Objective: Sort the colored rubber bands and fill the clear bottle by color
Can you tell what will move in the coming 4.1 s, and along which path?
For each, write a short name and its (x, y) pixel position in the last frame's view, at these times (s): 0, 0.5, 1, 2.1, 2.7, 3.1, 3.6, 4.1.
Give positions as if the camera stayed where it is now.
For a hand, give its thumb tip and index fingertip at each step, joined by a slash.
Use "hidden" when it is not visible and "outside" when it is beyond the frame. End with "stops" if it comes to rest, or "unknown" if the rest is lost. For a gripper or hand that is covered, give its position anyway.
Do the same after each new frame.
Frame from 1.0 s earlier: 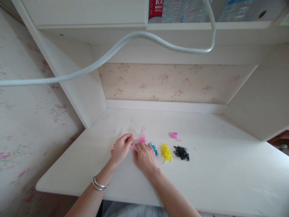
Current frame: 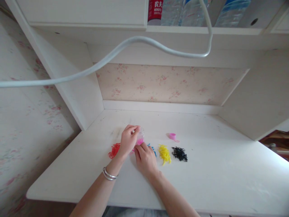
pink rubber band: hidden (143, 135) (141, 128) hidden hidden hidden hidden hidden
pink rubber band: hidden hidden hidden hidden hidden (139, 147) (144, 130) (141, 129)
left hand: (139, 127)/(141, 128) (132, 140)/(134, 143) (131, 150)/(131, 153) (128, 153)/(129, 156) (131, 147)/(133, 151) (133, 147)/(135, 150) (131, 150)/(132, 152) (132, 151)/(133, 153)
right hand: (136, 149)/(135, 150) (146, 137)/(142, 136) (144, 127)/(141, 127) (134, 155)/(133, 153) (138, 151)/(137, 153) (141, 148)/(139, 149) (148, 133)/(147, 132) (144, 129)/(143, 128)

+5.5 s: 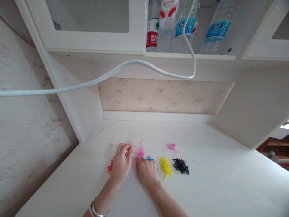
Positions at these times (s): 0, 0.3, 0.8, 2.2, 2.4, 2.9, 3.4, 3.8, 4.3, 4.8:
pink rubber band: (134, 146) (139, 139) (141, 140) hidden hidden hidden hidden hidden hidden hidden
pink rubber band: hidden hidden hidden hidden hidden (132, 157) (132, 151) (138, 138) (142, 139) hidden
left hand: (131, 148)/(133, 147) (137, 139)/(139, 139) (138, 140)/(141, 139) (129, 155)/(129, 156) (129, 154)/(130, 156) (129, 154)/(130, 156) (130, 150)/(132, 152) (136, 138)/(138, 138) stops

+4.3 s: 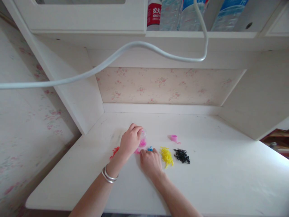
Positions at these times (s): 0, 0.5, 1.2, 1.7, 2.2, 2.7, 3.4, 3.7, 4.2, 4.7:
pink rubber band: hidden hidden (144, 144) (144, 134) (142, 130) hidden hidden hidden hidden hidden
pink rubber band: hidden hidden hidden hidden hidden (135, 149) (133, 142) (138, 136) (142, 129) hidden
left hand: (141, 130)/(143, 129) (139, 130)/(141, 130) (136, 154)/(135, 155) (135, 152)/(135, 154) (133, 152)/(134, 153) (133, 151)/(134, 152) (130, 143)/(132, 144) (135, 136)/(136, 137) (141, 129)/(140, 129) (139, 132)/(142, 132)
right hand: (143, 154)/(143, 158) (143, 153)/(143, 157) (146, 145)/(145, 146) (147, 135)/(147, 135) (145, 128)/(148, 130) (145, 128)/(146, 132) (139, 155)/(139, 156) (137, 152)/(138, 156) (140, 155)/(139, 156) (140, 155)/(138, 156)

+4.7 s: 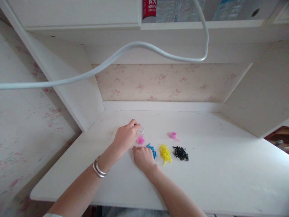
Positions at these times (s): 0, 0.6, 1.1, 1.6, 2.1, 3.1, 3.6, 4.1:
pink rubber band: hidden (139, 144) (138, 130) (139, 127) hidden hidden hidden hidden
pink rubber band: hidden hidden hidden hidden hidden (130, 132) (140, 126) hidden
left hand: (136, 129)/(139, 129) (132, 145)/(134, 145) (138, 149)/(139, 148) (135, 149)/(136, 147) (136, 148)/(136, 148) (128, 132)/(130, 133) (139, 125)/(139, 126) (133, 128)/(135, 128)
right hand: (138, 152)/(136, 153) (141, 144)/(139, 146) (141, 129)/(141, 131) (141, 125)/(142, 125) (141, 128)/(142, 128) (133, 151)/(134, 152) (137, 152)/(134, 153) (141, 143)/(138, 144)

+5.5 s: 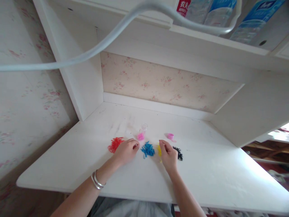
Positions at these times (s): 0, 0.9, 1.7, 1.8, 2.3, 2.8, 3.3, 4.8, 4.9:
yellow rubber band: hidden (163, 159) (170, 149) (163, 142) (145, 125) hidden hidden hidden hidden
yellow rubber band: hidden hidden hidden hidden hidden hidden (166, 159) (178, 155) (177, 152)
left hand: (139, 145)/(139, 149) (141, 149)/(143, 151) (140, 149)/(142, 151) (140, 149)/(142, 151) (140, 149)/(141, 151) (145, 151)/(146, 154) (162, 159)/(162, 161) (142, 124)/(145, 125) (142, 123)/(144, 124)
right hand: (162, 142)/(160, 141) (164, 161)/(163, 162) (175, 149)/(172, 149) (168, 142)/(165, 143) (150, 122)/(147, 125) (166, 137)/(162, 139) (169, 162)/(166, 159) (180, 158)/(178, 156) (179, 156)/(177, 154)

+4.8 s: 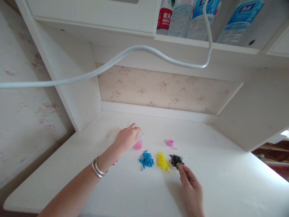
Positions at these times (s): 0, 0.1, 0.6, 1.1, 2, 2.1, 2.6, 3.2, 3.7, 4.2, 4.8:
yellow rubber band: (178, 165) (177, 162) (143, 131) (140, 131) hidden hidden hidden hidden hidden hidden hidden
left hand: (137, 132)/(140, 133) (137, 132)/(140, 133) (131, 155)/(134, 157) (129, 155)/(133, 157) (131, 154)/(134, 158) (132, 154)/(135, 159) (163, 173)/(161, 172) (168, 174)/(164, 172) (168, 173)/(166, 171) (167, 172)/(165, 172) (161, 168)/(160, 169)
right hand: (180, 168)/(178, 166) (178, 167)/(177, 164) (146, 131)/(144, 132) (143, 130)/(141, 132) (140, 131)/(139, 134) (142, 130)/(141, 132) (171, 162)/(169, 162) (173, 172)/(170, 171) (177, 170)/(175, 170) stops

